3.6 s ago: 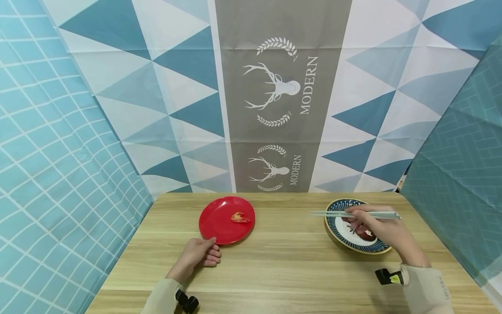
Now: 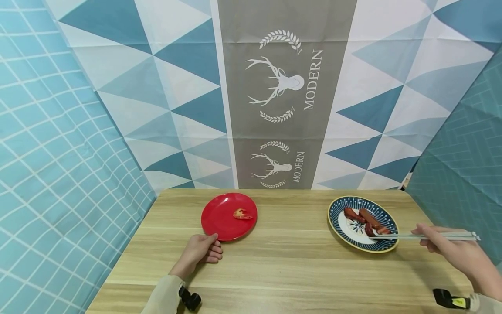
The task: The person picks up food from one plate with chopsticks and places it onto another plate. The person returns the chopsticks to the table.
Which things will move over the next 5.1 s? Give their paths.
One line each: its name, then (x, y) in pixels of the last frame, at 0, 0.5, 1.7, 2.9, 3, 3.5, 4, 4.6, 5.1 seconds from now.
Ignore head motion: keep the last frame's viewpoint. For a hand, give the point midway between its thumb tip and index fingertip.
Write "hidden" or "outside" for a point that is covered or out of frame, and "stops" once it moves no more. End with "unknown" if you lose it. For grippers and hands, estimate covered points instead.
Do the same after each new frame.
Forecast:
pale blue chopsticks: (424, 236) (423, 235) (415, 232) (408, 225) (407, 225) (404, 221) (400, 219) (391, 217) (388, 215)
dark red curved food piece: (369, 231) (367, 230) (361, 225) (356, 223) (355, 222) (352, 219) (348, 217) (341, 215) (337, 213)
right hand: (418, 228) (416, 228) (408, 225) (401, 218) (400, 218) (398, 215) (394, 213) (385, 211) (381, 210)

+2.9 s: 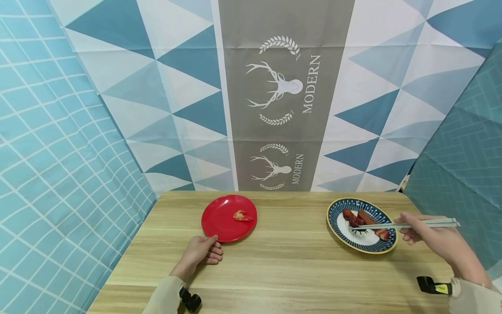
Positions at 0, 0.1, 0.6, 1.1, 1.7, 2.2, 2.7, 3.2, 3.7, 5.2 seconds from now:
pale blue chopsticks: (406, 225) (404, 225) (402, 222) (397, 220) (388, 217) (386, 216) (379, 214) (376, 212) (370, 211) (347, 209)
dark red curved food piece: (355, 223) (354, 223) (350, 220) (347, 218) (339, 216) (336, 214) (330, 214) (327, 212) (321, 211) (304, 213)
right hand: (398, 218) (398, 218) (395, 215) (391, 214) (383, 212) (379, 211) (373, 211) (370, 209) (364, 207) (342, 207)

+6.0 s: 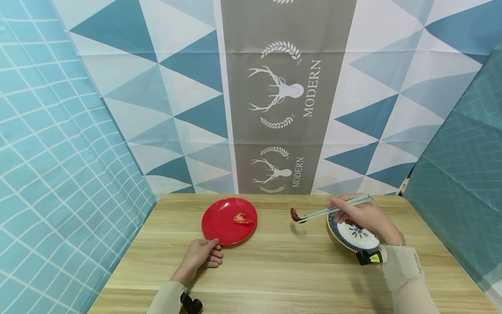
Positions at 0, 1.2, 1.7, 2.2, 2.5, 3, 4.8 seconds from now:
pale blue chopsticks: (335, 209) (321, 208) (316, 208) (311, 209) (308, 209) (302, 208) (280, 211)
dark red curved food piece: (295, 216) (282, 216) (279, 217) (273, 217) (271, 219) (267, 219) (248, 222)
right hand: (328, 206) (315, 206) (310, 207) (304, 207) (301, 208) (295, 208) (272, 211)

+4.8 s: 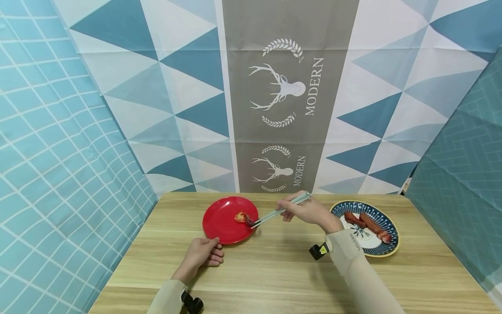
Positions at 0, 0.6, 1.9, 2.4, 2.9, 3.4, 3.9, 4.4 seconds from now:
pale blue chopsticks: (282, 210) (270, 215) (270, 215) (285, 215) (305, 217) (321, 222) (336, 225) (360, 227)
right hand: (273, 210) (263, 216) (262, 219) (277, 214) (297, 216) (315, 222) (331, 225) (355, 228)

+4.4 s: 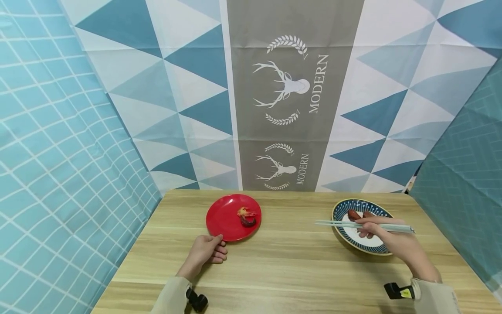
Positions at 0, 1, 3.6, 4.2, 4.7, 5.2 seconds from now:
pale blue chopsticks: (364, 226) (406, 230) (400, 224) (400, 223) (405, 223) (408, 221)
right hand: (359, 226) (400, 225) (394, 220) (396, 219) (399, 218) (400, 215)

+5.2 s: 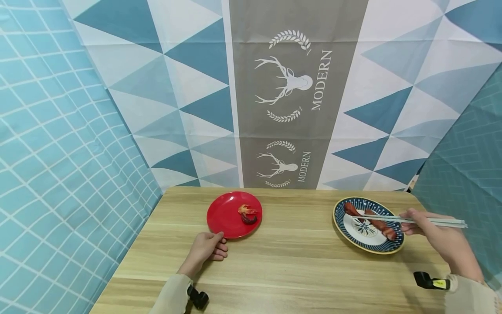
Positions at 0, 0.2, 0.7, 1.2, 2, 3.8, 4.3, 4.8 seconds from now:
pale blue chopsticks: (410, 220) (411, 218) (412, 217) (411, 216) (405, 215) (377, 215) (369, 214) (361, 213)
brown chicken drumstick: (352, 210) (351, 208) (349, 207) (346, 208) (342, 213) (320, 217) (315, 216) (309, 215)
right hand: (403, 215) (404, 213) (405, 211) (403, 212) (400, 210) (369, 210) (362, 209) (356, 208)

